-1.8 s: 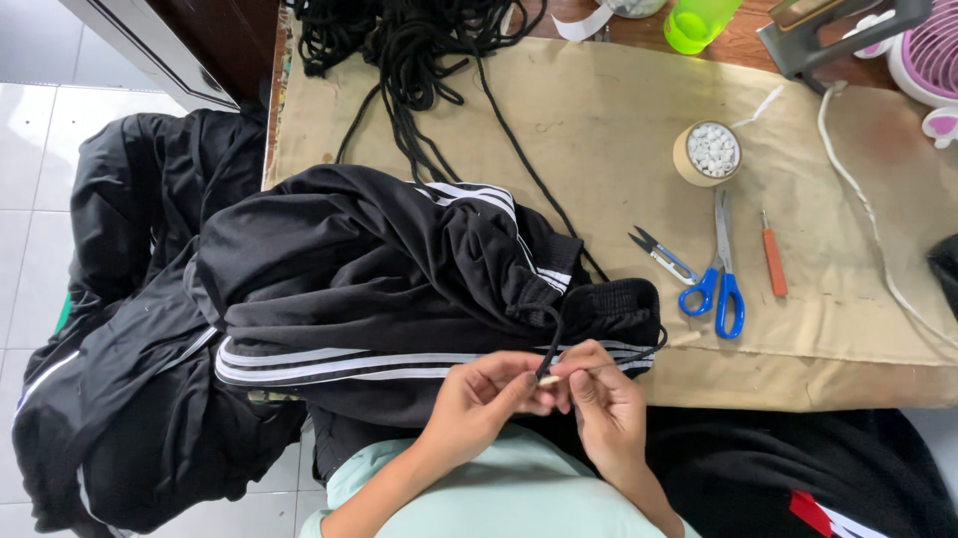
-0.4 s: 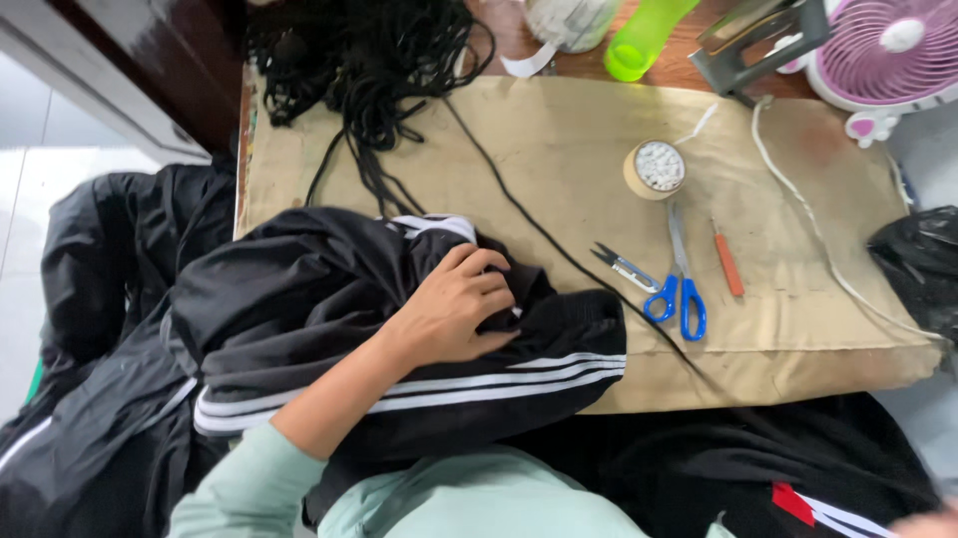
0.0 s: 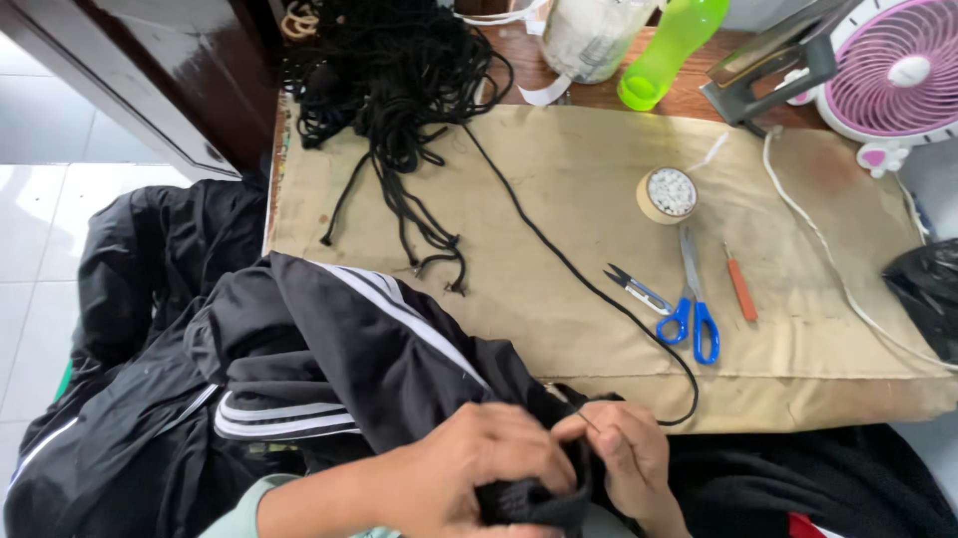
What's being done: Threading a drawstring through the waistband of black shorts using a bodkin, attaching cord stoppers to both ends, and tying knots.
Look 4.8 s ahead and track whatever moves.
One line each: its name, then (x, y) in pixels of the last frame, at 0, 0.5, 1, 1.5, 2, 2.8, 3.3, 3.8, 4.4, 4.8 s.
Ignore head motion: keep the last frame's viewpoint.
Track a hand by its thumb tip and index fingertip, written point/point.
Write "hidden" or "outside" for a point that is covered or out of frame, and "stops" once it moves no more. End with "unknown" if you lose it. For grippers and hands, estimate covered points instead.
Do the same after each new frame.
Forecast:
black shorts with white stripes: (434, 403) (511, 414) (499, 454) (448, 406) (477, 429) (453, 430) (462, 404) (467, 406) (440, 437) (445, 438)
black drawstring: (584, 281) (569, 265) (554, 272) (537, 270) (552, 277) (550, 282) hidden hidden (725, 406) (718, 402)
thin bodkin with pale tip: (581, 417) (593, 356) (605, 294) (616, 237) (593, 237) (561, 237) hidden hidden (455, 385) (491, 401)
left hand: outside/(562, 510) (555, 471)/(554, 363) (545, 498)/(560, 478) (470, 434)/(442, 350) (526, 399)/(524, 396) (482, 372)/(488, 386) (400, 341)/(398, 354) (452, 360)/(463, 354) (462, 382)/(469, 390) (461, 379)/(469, 389)
right hand: (607, 441)/(563, 444) outside outside/(914, 385) (643, 304)/(638, 353) (704, 322)/(687, 376) (598, 283)/(576, 326) unknown

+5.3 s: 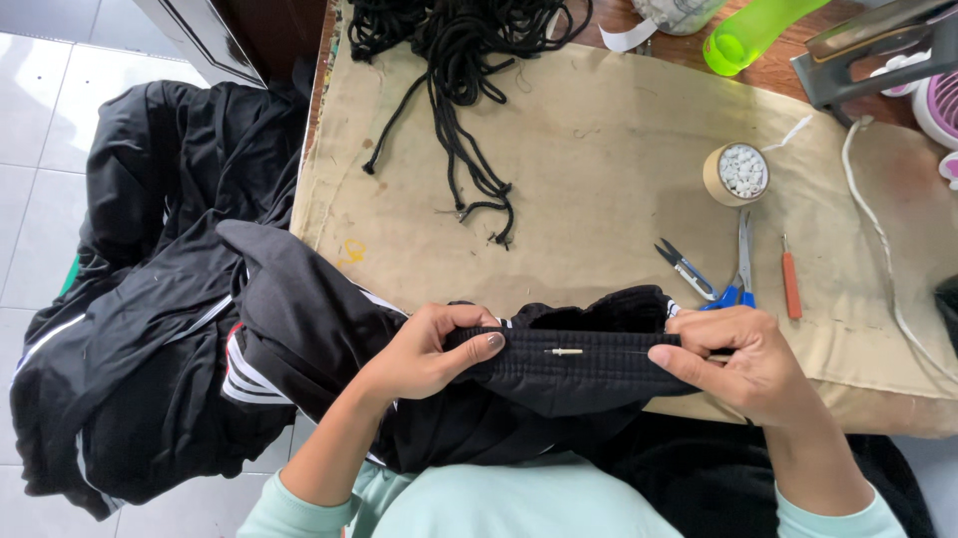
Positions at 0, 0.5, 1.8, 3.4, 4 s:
black shorts with white stripes: (501, 396) (495, 402) (559, 422) (592, 417) (536, 401)
black drawstring: (805, 407) (794, 404) (845, 428) (903, 433) (856, 419)
thin bodkin with pale tip: (587, 353) (567, 360) hidden hidden hidden
left hand: (501, 346)/(490, 366) (507, 350)/(492, 371) (590, 453)/(546, 428) unknown
right hand: (655, 361)/(729, 382) (630, 369)/(711, 382) (675, 459)/(722, 474) outside/(810, 523) (650, 400)/(681, 415)

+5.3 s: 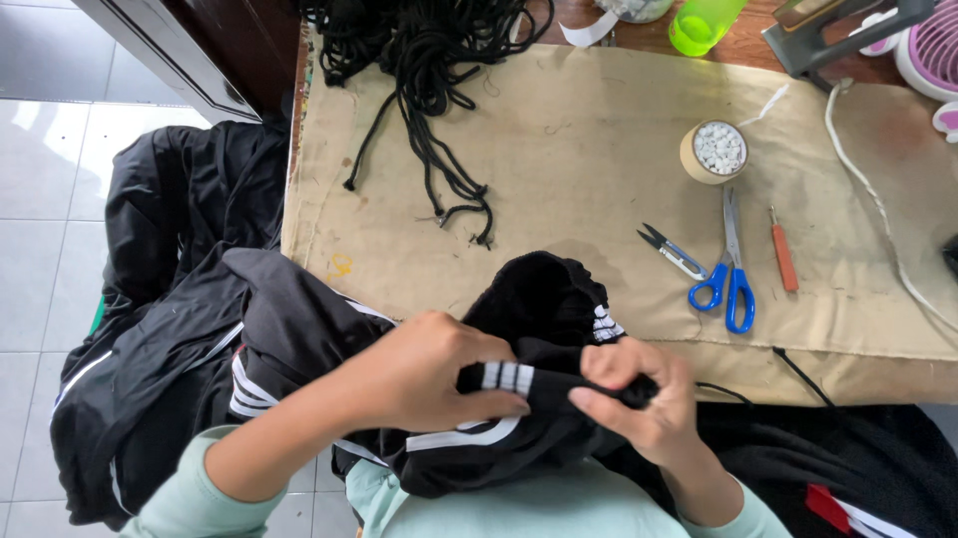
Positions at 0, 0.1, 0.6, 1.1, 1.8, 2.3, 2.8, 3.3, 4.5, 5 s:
black shorts with white stripes: (501, 403) (500, 403) (503, 412) (509, 408) (515, 409) (516, 399) (526, 400) (516, 426) (507, 410) (500, 419)
left hand: (520, 417)/(504, 397) (501, 409)/(486, 392) (535, 420)/(512, 411) (512, 403)/(462, 401) (523, 427)/(491, 431) (493, 379)/(497, 388) (354, 360)/(354, 371) (489, 467)/(429, 464) (484, 406)/(475, 401) (521, 420)/(502, 412)
right hand: (579, 404)/(611, 403) (599, 400)/(647, 406) (591, 418)/(618, 406) (619, 405)/(652, 425) (621, 416)/(659, 439) (592, 412)/(609, 407) (752, 372)/(785, 344) (744, 418)/(673, 343) (633, 399)/(680, 418) (613, 401)/(649, 427)

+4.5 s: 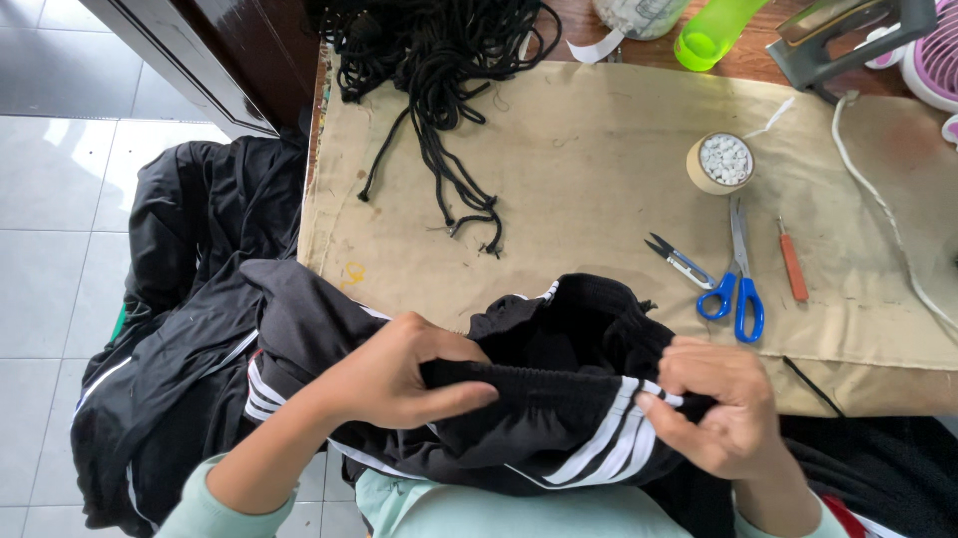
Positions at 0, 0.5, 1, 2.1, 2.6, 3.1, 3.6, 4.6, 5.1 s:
black shorts with white stripes: (516, 411) (510, 420) (516, 413) (510, 411) (511, 414) (513, 411) (516, 416) (529, 424) (543, 412)
black drawstring: (816, 389) (815, 392) (815, 387) (812, 381) (809, 383) (810, 377) (812, 382) (839, 390) (859, 397)
left hand: (494, 406)/(486, 402) (531, 421)/(512, 413) (519, 416)/(470, 400) (510, 404)/(494, 399) (507, 405)/(487, 405) (546, 408)/(517, 406) (510, 397)/(498, 385) (307, 383)/(347, 375) (514, 452)/(490, 436)
right hand: (641, 402)/(688, 421) (621, 404)/(656, 430) (604, 417)/(629, 415) (595, 416)/(624, 417) (599, 417)/(631, 418) (573, 422)/(588, 400) (579, 415)/(589, 395) (925, 411)/(852, 369) (671, 501)/(632, 366)

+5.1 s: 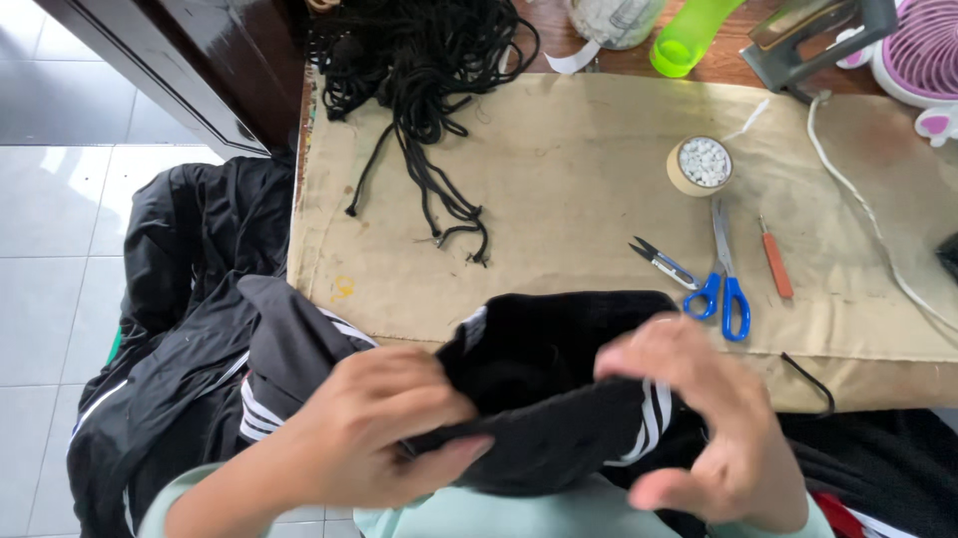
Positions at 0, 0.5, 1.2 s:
black drawstring: (816, 383) (784, 370) (748, 355)
left hand: (489, 451)/(466, 438) (455, 375)/(400, 369) (496, 392)/(489, 392)
right hand: (642, 493)/(606, 364) (674, 391)/(701, 394) (606, 394)/(645, 398)

